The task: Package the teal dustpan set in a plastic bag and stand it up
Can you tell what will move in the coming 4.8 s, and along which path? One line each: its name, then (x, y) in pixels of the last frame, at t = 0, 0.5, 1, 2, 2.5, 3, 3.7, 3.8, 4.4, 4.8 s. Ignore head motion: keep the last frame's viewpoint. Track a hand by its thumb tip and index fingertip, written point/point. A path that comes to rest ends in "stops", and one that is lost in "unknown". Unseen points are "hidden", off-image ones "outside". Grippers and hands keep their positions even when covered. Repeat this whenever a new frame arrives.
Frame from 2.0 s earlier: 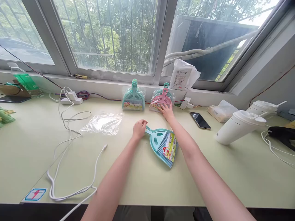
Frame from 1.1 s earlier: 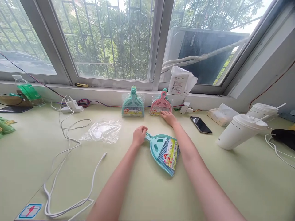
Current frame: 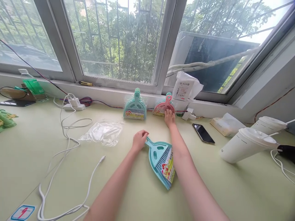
teal dustpan: (161, 161) (161, 161) (164, 158) (157, 147) (163, 142) (166, 146) (133, 132) (139, 134) (150, 151) (153, 154)
teal hand brush: (160, 157) (160, 157) (162, 154) (155, 145) (163, 141) (168, 143) (181, 150) (183, 154) (187, 154) (186, 148)
colorful paper label: (169, 167) (169, 167) (169, 167) (199, 156) outside stops
left hand: (146, 134)/(149, 135) (146, 134)/(149, 135) (147, 134)/(150, 135) (148, 136)/(148, 138) (162, 139)/(161, 130) (164, 143)/(167, 133) (124, 127)/(126, 121) (127, 129)/(129, 125) (144, 138)/(141, 139) (145, 140)/(138, 147)
right hand: (166, 116)/(164, 111) (165, 115)/(165, 108) (169, 130)/(167, 128) (198, 142)/(196, 136) (167, 136)/(166, 132) (168, 140)/(168, 139) (182, 140)/(183, 142) (182, 143)/(183, 144) (183, 149)/(183, 146) (187, 140)/(189, 140)

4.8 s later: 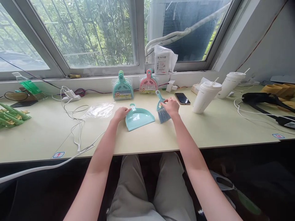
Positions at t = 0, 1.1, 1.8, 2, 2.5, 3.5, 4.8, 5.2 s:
teal dustpan: (139, 118) (155, 118) (153, 118) (147, 109) (134, 103) (136, 106) (140, 104) (141, 106)
teal hand brush: (162, 109) (155, 115) (153, 116) (148, 108) (134, 102) (136, 105) (138, 102) (138, 103)
colorful paper label: (165, 106) (165, 106) (165, 106) (165, 106) (152, 111) (156, 107) (146, 107) (147, 110)
left hand: (131, 110)/(125, 115) (139, 113)/(143, 113) (142, 110)/(140, 104) (145, 107)/(148, 108) (130, 106)/(130, 105) (132, 106)/(131, 104) (139, 110)/(139, 105) (139, 111)/(139, 104)
right hand: (162, 103)/(164, 103) (149, 113)/(150, 113) (148, 111)/(149, 110) (146, 103)/(148, 102) (154, 109)/(153, 110) (157, 104)/(156, 104) unknown

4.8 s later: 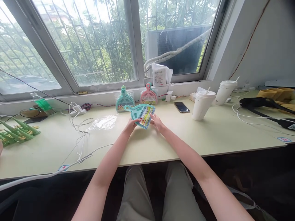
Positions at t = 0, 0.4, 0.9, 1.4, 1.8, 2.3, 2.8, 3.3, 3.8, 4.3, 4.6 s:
teal dustpan: (142, 115) (143, 116) (147, 115) (152, 113) (146, 118) (146, 119) (149, 117) (143, 122) (144, 118) (144, 113) (147, 110)
teal hand brush: (140, 113) (140, 114) (145, 113) (150, 112) (144, 116) (144, 117) (147, 116) (141, 120) (142, 117) (143, 111) (146, 109)
colorful paper label: (146, 117) (148, 118) (150, 116) (155, 115) (149, 119) (149, 119) (152, 118) (147, 123) (147, 120) (147, 116) (149, 114)
clear plastic bag: (103, 123) (103, 123) (104, 123) (129, 122) (125, 120) (126, 117) (122, 112) (131, 115) (131, 110) (134, 105) (135, 104)
left hand: (142, 120)/(141, 115) (141, 121)/(141, 115) (116, 123)/(117, 121) (126, 124)/(128, 126) (127, 122)/(129, 123) (131, 119)/(134, 119) (123, 117)/(125, 116) (133, 117)/(134, 117) (137, 116)/(138, 115) (127, 111)/(124, 109) (139, 112)/(139, 110)

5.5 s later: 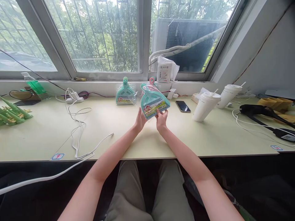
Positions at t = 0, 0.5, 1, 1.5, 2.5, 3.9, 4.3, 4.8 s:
teal dustpan: (153, 101) (139, 110) (139, 109) (150, 105) (151, 105) (144, 107) (142, 109) (146, 113)
teal hand brush: (152, 100) (137, 108) (138, 108) (149, 103) (150, 103) (143, 106) (141, 108) (145, 111)
colorful paper label: (154, 107) (144, 114) (144, 113) (153, 110) (153, 109) (146, 112) (144, 112) (148, 116)
clear plastic bag: (150, 98) (137, 106) (138, 107) (150, 104) (151, 105) (144, 108) (143, 110) (146, 113)
left hand: (141, 106)/(149, 106) (128, 102)/(141, 103) (134, 104)/(144, 105) (147, 111)/(149, 109) (148, 113)/(149, 110) (139, 113)/(139, 110) (136, 114)/(138, 112) (141, 117)/(142, 118)
right hand: (157, 109)/(162, 106) (145, 113)/(146, 112) (147, 112)/(147, 110) (154, 111)/(155, 109) (155, 110)/(155, 108) (160, 113)/(158, 114) (156, 113)/(155, 111) (158, 112)/(157, 113)

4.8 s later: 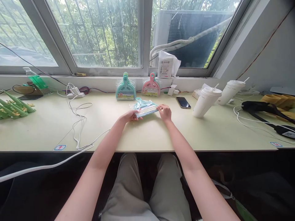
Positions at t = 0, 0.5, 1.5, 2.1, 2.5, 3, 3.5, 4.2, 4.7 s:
teal dustpan: (145, 108) (146, 108) (149, 98) (152, 96) (149, 88) (151, 88) (151, 88) (150, 86) (150, 89)
teal hand brush: (144, 106) (145, 106) (149, 97) (152, 95) (149, 87) (151, 87) (151, 87) (150, 85) (150, 88)
colorful paper label: (147, 111) (148, 113) (148, 105) (152, 101) (149, 93) (150, 93) (150, 93) (149, 93) (149, 96)
clear plastic bag: (145, 108) (146, 108) (149, 99) (152, 96) (149, 88) (151, 88) (151, 88) (150, 86) (150, 89)
left hand: (140, 112)/(142, 113) (141, 113)/(142, 116) (137, 107)/(134, 98) (143, 101)/(143, 101) (142, 94)/(140, 90) (144, 94)/(142, 91) (144, 93)/(142, 90) (143, 93)/(141, 88) (119, 97)/(115, 98)
right hand: (157, 107)/(156, 109) (156, 110)/(157, 106) (158, 107)/(160, 105) (162, 102)/(162, 100) (156, 93)/(160, 87) (153, 92)/(161, 88) (154, 94)/(161, 88) (151, 97)/(153, 90) (152, 107)/(150, 106)

